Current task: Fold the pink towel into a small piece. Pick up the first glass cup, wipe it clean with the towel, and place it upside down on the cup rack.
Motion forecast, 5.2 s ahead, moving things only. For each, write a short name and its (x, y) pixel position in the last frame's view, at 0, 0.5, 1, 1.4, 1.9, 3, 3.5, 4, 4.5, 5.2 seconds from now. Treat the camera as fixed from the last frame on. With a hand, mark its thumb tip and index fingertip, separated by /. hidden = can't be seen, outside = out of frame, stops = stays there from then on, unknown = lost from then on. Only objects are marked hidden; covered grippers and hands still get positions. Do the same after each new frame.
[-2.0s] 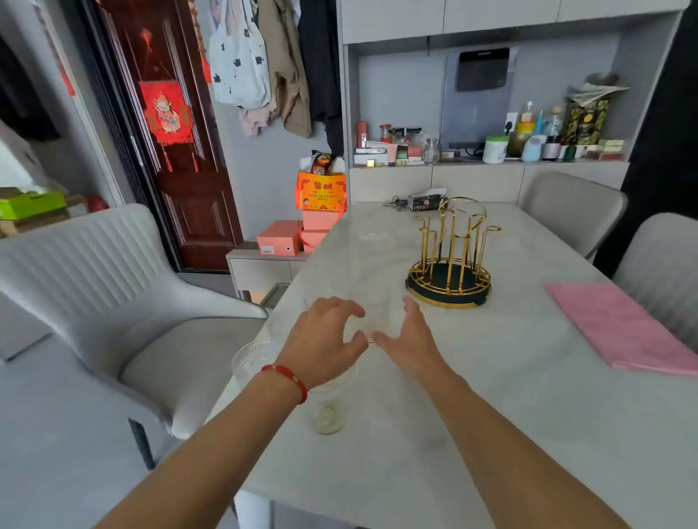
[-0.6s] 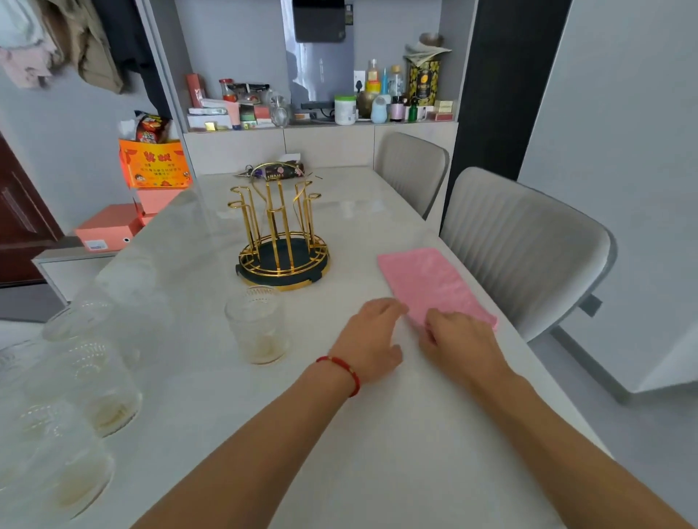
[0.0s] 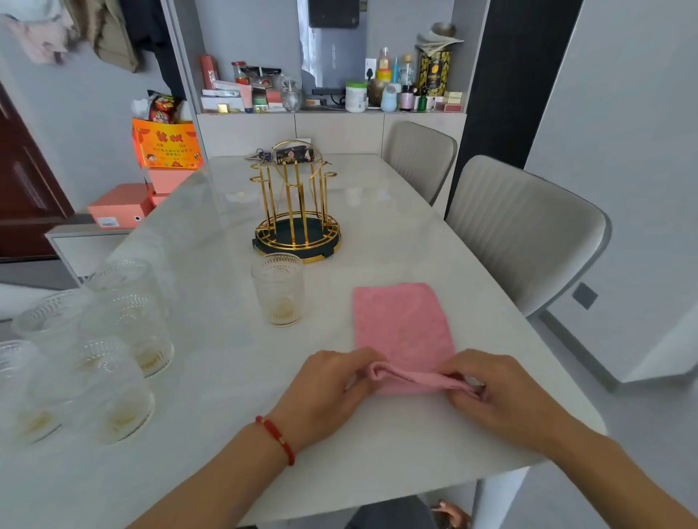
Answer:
pink towel: (405, 336) (402, 335) (403, 335) (408, 352) (404, 358) (366, 306) (322, 275) (327, 270) (343, 281) (370, 289)
clear patterned glass cup: (279, 289) (279, 289) (279, 289) (279, 289) (279, 289) (279, 289) (307, 287) (335, 289) (336, 296) (359, 294)
left hand: (383, 373)/(385, 370) (375, 338)/(364, 332) (368, 299)/(364, 292) (365, 331)/(373, 326) (375, 352)/(371, 326) (285, 310)/(250, 294) (317, 291)/(299, 275) (341, 292)/(314, 260) (335, 303)/(319, 280) (333, 288)/(336, 293)
right hand: (446, 389)/(433, 383) (425, 339)/(438, 342) (415, 302)/(415, 290) (450, 341)/(434, 333) (413, 360)/(425, 330) (391, 283)/(376, 279) (350, 251)/(318, 258) (345, 244)/(323, 247) (369, 255)/(337, 258) (390, 263)/(361, 263)

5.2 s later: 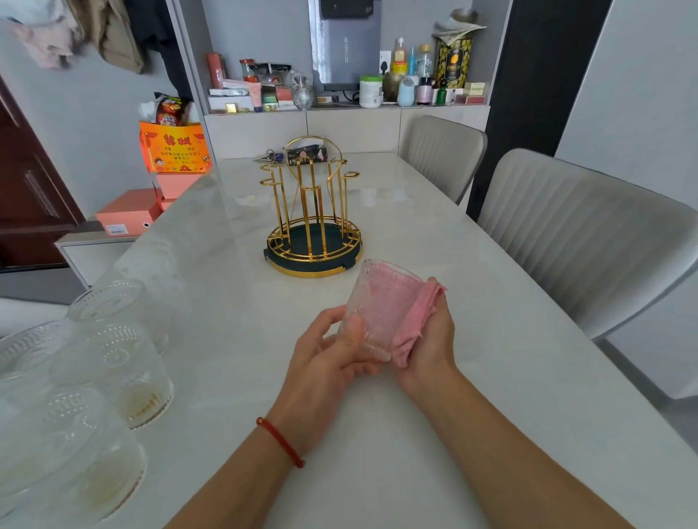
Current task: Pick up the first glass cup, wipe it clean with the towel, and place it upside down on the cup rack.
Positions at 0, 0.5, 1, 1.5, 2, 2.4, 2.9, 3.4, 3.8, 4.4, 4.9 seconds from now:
left hand: (363, 316)/(365, 318) (339, 309)/(361, 332) (364, 312)/(356, 338) (350, 310)/(366, 345) (347, 308)/(361, 339) (364, 307)/(360, 321) (359, 307)/(352, 302) (344, 300)/(356, 322) (360, 306)/(349, 321) (343, 308)/(359, 348) (361, 312)/(373, 343)
right hand: (430, 280)/(392, 280) (426, 287)/(378, 291) (428, 294)/(381, 290) (426, 294)/(381, 293) (427, 293)/(382, 292) (433, 288)/(386, 283) (420, 287)/(374, 281) (424, 292)/(379, 286) (423, 293)/(384, 281) (426, 296)/(384, 290) (423, 291)/(380, 284)

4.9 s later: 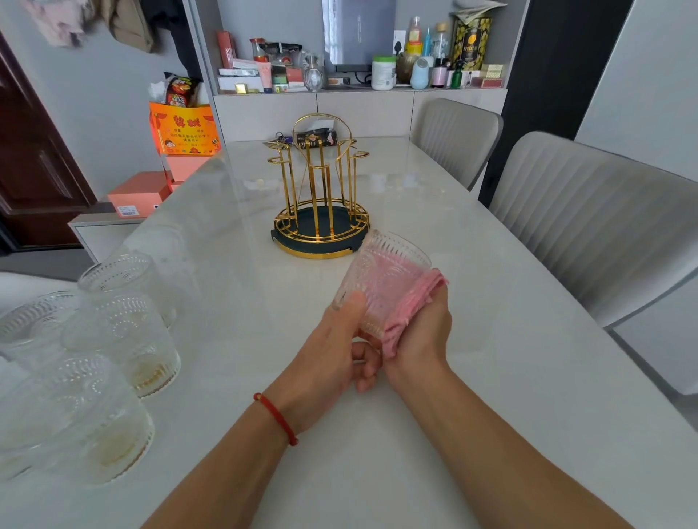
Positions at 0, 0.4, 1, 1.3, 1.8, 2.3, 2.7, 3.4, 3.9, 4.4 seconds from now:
pink towel: (407, 305) (442, 273) (354, 297) (338, 330) (324, 338) (319, 344) (327, 335) (334, 330) (322, 337) (328, 344)
clear patterned glass cup: (381, 282) (377, 292) (318, 297) (311, 317) (316, 325) (319, 325) (318, 326) (323, 323) (315, 328) (323, 330)
left hand: (366, 290)/(378, 323) (366, 310)/(360, 312) (278, 278)/(281, 305) (276, 274)/(277, 307) (271, 273)/(284, 308) (286, 274)/(319, 306) (266, 275)/(302, 286) (270, 275)/(309, 283) (263, 272)/(299, 282) (280, 277)/(309, 297)
right hand: (430, 273)/(387, 265) (466, 244)/(418, 229) (316, 337)/(326, 284) (336, 370)/(326, 360) (339, 313)/(347, 384) (305, 345)/(321, 398) (370, 282)/(307, 327) (380, 278)/(329, 348) (367, 292)/(321, 355) (363, 295)/(331, 377)

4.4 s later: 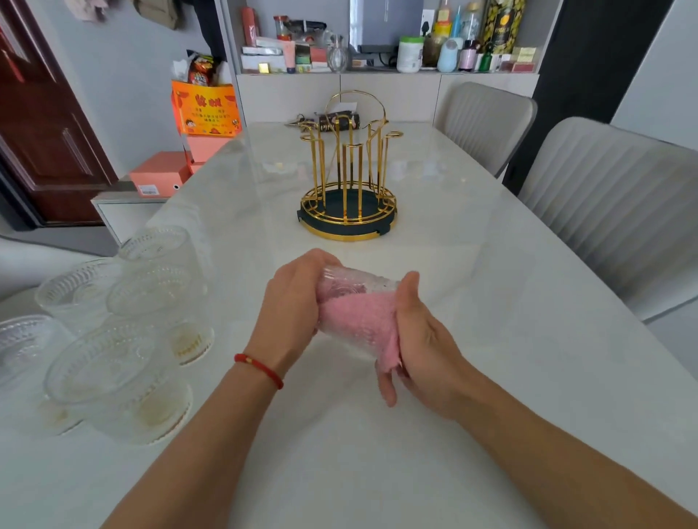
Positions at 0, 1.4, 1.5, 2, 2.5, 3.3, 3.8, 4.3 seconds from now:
pink towel: (366, 322) (367, 319) (366, 319) (365, 321) (370, 318) (383, 311) (385, 315) (400, 291)
clear patterned glass cup: (358, 309) (357, 309) (354, 307) (354, 305) (362, 303) (370, 298) (374, 304) (357, 285)
left hand: (316, 254)/(345, 275) (307, 258)/(339, 270) (300, 261)/(335, 264) (305, 255)/(338, 265) (328, 257)/(360, 275) (323, 257)/(350, 243) (326, 258)/(351, 265) (306, 249)/(336, 261)
right hand: (408, 272)/(364, 355) (409, 273)/(380, 368) (409, 270)/(341, 325) (411, 268)/(365, 359) (404, 268)/(392, 362) (425, 254)/(352, 308) (419, 266)/(360, 306) (452, 243)/(397, 274)

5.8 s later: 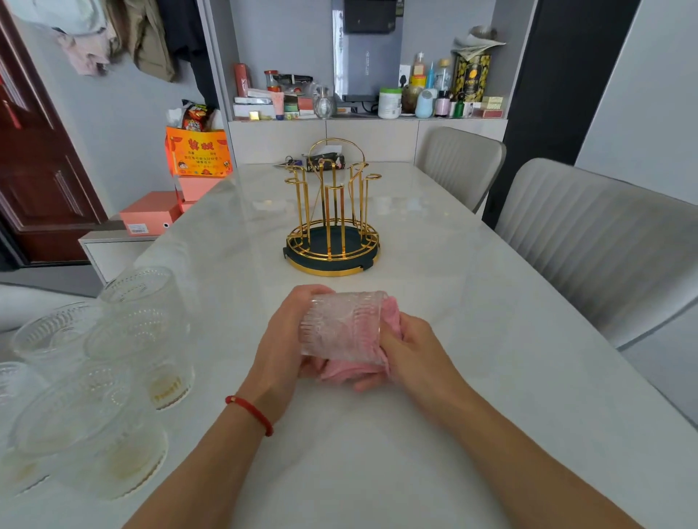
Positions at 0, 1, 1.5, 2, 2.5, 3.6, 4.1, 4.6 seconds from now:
pink towel: (365, 354) (372, 361) (378, 348) (385, 338) (382, 336) (382, 340) (399, 315) (352, 312)
clear patterned glass cup: (342, 326) (348, 322) (345, 326) (343, 333) (336, 338) (337, 342) (344, 306) (328, 306)
left hand: (323, 299)/(335, 300) (309, 298)/(321, 319) (309, 294)/(299, 329) (311, 296)/(306, 344) (305, 299)/(296, 346) (316, 307)/(296, 347) (311, 268)/(323, 306) (370, 319)/(342, 271)
right hand: (369, 313)/(351, 321) (379, 310)/(378, 335) (377, 313)/(379, 324) (379, 311)/(377, 313) (378, 314)/(372, 307) (377, 320)/(376, 307) (398, 294)/(385, 281) (354, 315)/(341, 272)

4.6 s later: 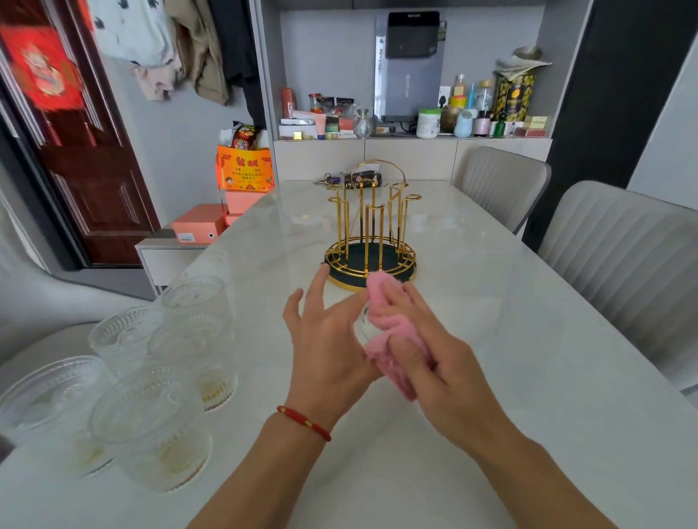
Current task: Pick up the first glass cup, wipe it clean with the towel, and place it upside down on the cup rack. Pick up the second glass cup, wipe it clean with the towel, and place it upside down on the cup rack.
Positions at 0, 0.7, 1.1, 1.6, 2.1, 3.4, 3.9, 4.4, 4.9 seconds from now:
pink towel: (392, 332) (447, 333) (444, 291) (425, 292) (423, 295) (351, 342) (422, 308) (449, 307) (441, 329)
clear patterned glass cup: (368, 324) (390, 297) (426, 185) (388, 110) (377, 165) (367, 190) stops
clear patterned glass cup: (197, 304) (197, 304) (197, 304) (197, 304) (197, 304) (197, 304) (255, 260) (404, 306) (424, 308)
left hand: (409, 340)/(382, 289) (418, 325)/(381, 275) (435, 176)/(399, 178) (390, 82)/(351, 100) (386, 154)/(356, 148) (227, 306)/(213, 269) (284, 269)/(272, 219) (428, 285)/(374, 242) (438, 319)/(413, 280)
right hand: (394, 334)/(383, 291) (460, 305)/(436, 319) (485, 257)/(443, 267) (435, 268)/(424, 274) (432, 263)/(417, 280) (378, 324)/(388, 341) (435, 294)/(424, 287) (480, 262)/(422, 258) (458, 276)/(436, 282)

